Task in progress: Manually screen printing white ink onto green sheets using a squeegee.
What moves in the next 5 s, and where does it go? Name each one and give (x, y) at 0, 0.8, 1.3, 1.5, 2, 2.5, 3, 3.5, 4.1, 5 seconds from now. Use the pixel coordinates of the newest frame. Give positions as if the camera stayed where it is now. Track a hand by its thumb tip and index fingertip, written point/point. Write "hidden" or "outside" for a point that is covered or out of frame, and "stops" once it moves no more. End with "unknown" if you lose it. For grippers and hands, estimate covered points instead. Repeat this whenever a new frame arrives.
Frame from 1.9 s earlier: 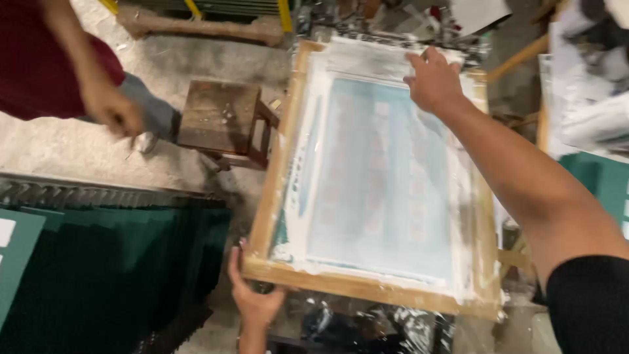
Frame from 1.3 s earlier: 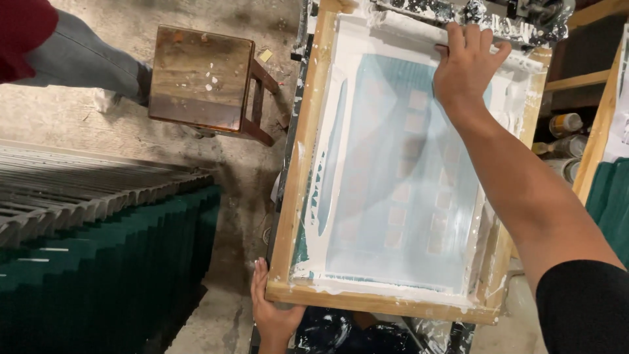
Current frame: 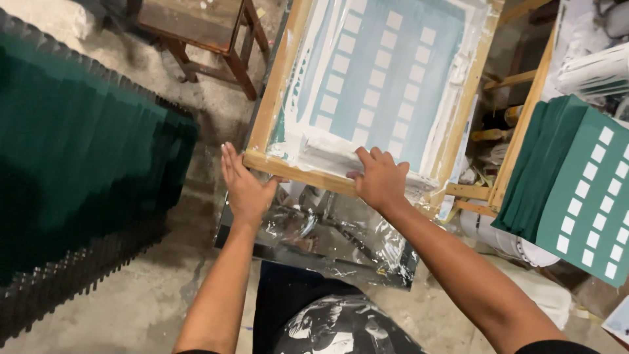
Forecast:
wooden screen printing frame: (378, 79) (377, 44) (391, 46) (417, 35) outside outside outside outside outside hidden
ink-covered squeegee: (366, 163) outside outside outside outside outside outside hidden hidden hidden
green sheet with white squares: (595, 197) (595, 197) (595, 197) (595, 197) (595, 197) (519, 161) (391, 156) (332, 132) (322, 86) (310, 29)
left hand: (286, 175)/(237, 148) (276, 176)/(242, 155) (285, 183)/(246, 158) (297, 187)/(242, 157) outside (456, 165)/(429, 138) (311, 154)/(296, 147) (312, 129)/(264, 106) (379, 165)/(378, 136) unknown
right hand: (351, 175)/(356, 156) (401, 8)/outside outside outside (503, 290)/(501, 295) unknown

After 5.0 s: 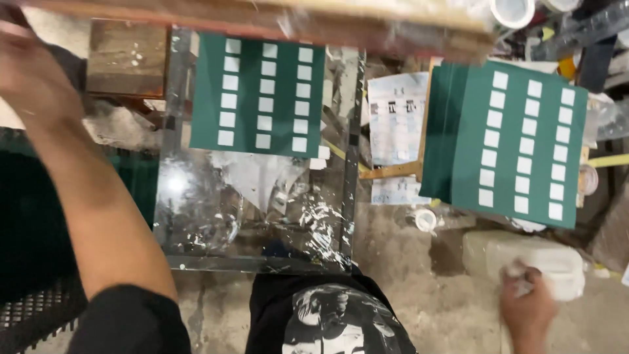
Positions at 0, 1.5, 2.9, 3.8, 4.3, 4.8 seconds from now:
wooden screen printing frame: hidden (265, 59) (266, 73) (278, 52) outside outside
ink-covered squeegee: hidden (291, 21) (278, 23) outside stops
green sheet with white squares: (523, 143) (523, 143) (523, 143) (523, 143) (523, 143) (477, 147)
right hand: (510, 273)/(517, 268) (320, 56)/(319, 42) (318, 60)/(320, 36) outside (500, 300)/(503, 307) outside

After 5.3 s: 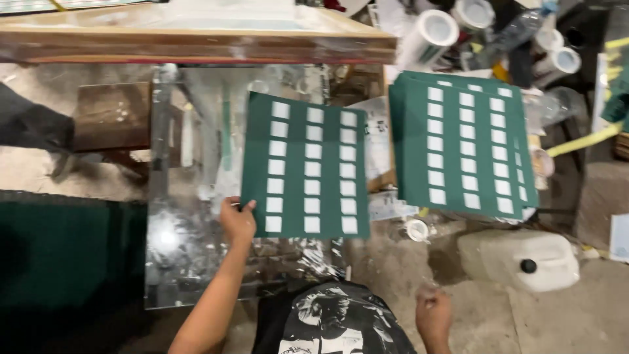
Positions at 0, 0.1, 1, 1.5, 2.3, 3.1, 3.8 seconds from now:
wooden screen printing frame: (197, 34) (197, 34) (197, 34) (197, 34) (170, 41) (222, 99) (212, 91)
ink-covered squeegee: (231, 12) (231, 12) hidden hidden hidden (241, 39) (245, 58)
green sheet with white squares: (307, 167) (268, 151) (245, 167) (231, 176) (213, 123) hidden hidden
left hand: (252, 203)/(239, 202) (224, 198)/(212, 199) (302, 184)/(288, 163) (303, 190)/(292, 151) (14, 99)/outside (230, 241)/(191, 228) (221, 231)/(187, 222)
right hand: (419, 292)/(424, 287) (428, 246)/(443, 235) (475, 308)/(481, 307) (468, 317)/(475, 318) (507, 178)/(506, 180) (274, 66)/(274, 49) (280, 83)/(279, 74)

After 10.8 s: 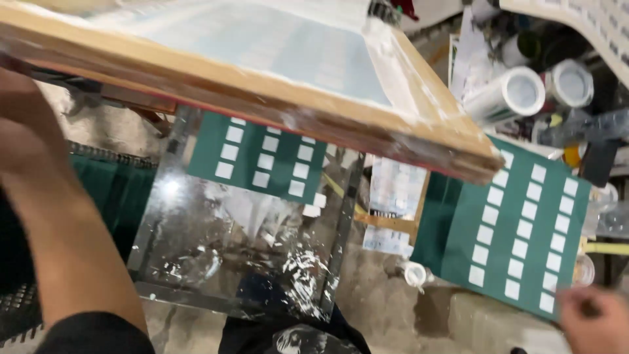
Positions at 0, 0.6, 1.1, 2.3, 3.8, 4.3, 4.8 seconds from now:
wooden screen printing frame: hidden (335, 136) (318, 116) (311, 145) (309, 125) (299, 115) (312, 122)
ink-covered squeegee: hidden (347, 18) (343, 22) (359, 79) (349, 45) (337, 28) (301, 183)
right hand: (557, 301)/(557, 299) (372, 22)/(371, 1) (358, 21)/(362, 9) (396, 80)/(385, 86) (356, 52)/(355, 37) (349, 34)/(345, 21) (311, 184)/(309, 173)

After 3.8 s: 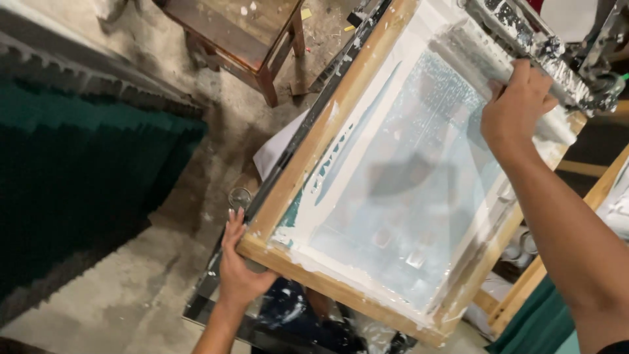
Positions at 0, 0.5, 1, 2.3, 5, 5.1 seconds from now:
wooden screen printing frame: (408, 167) (397, 146) (401, 168) (400, 158) (473, 33) (473, 33)
ink-covered squeegee: (503, 84) (494, 44) (369, 262) (453, 111) (602, 63) (602, 63)
green sheet with white squares: outside outside outside outside (492, 325) (486, 303)
left hand: (287, 261)/(243, 227) (273, 247)/(230, 213) (276, 247)/(230, 209) (258, 230)/(220, 200) (408, 254)/(408, 244) (385, 245)/(388, 230)
right hand: (500, 88)/(511, 68) (501, 58)/(508, 38) (383, 236)/(386, 222) (437, 113)/(460, 90) unknown

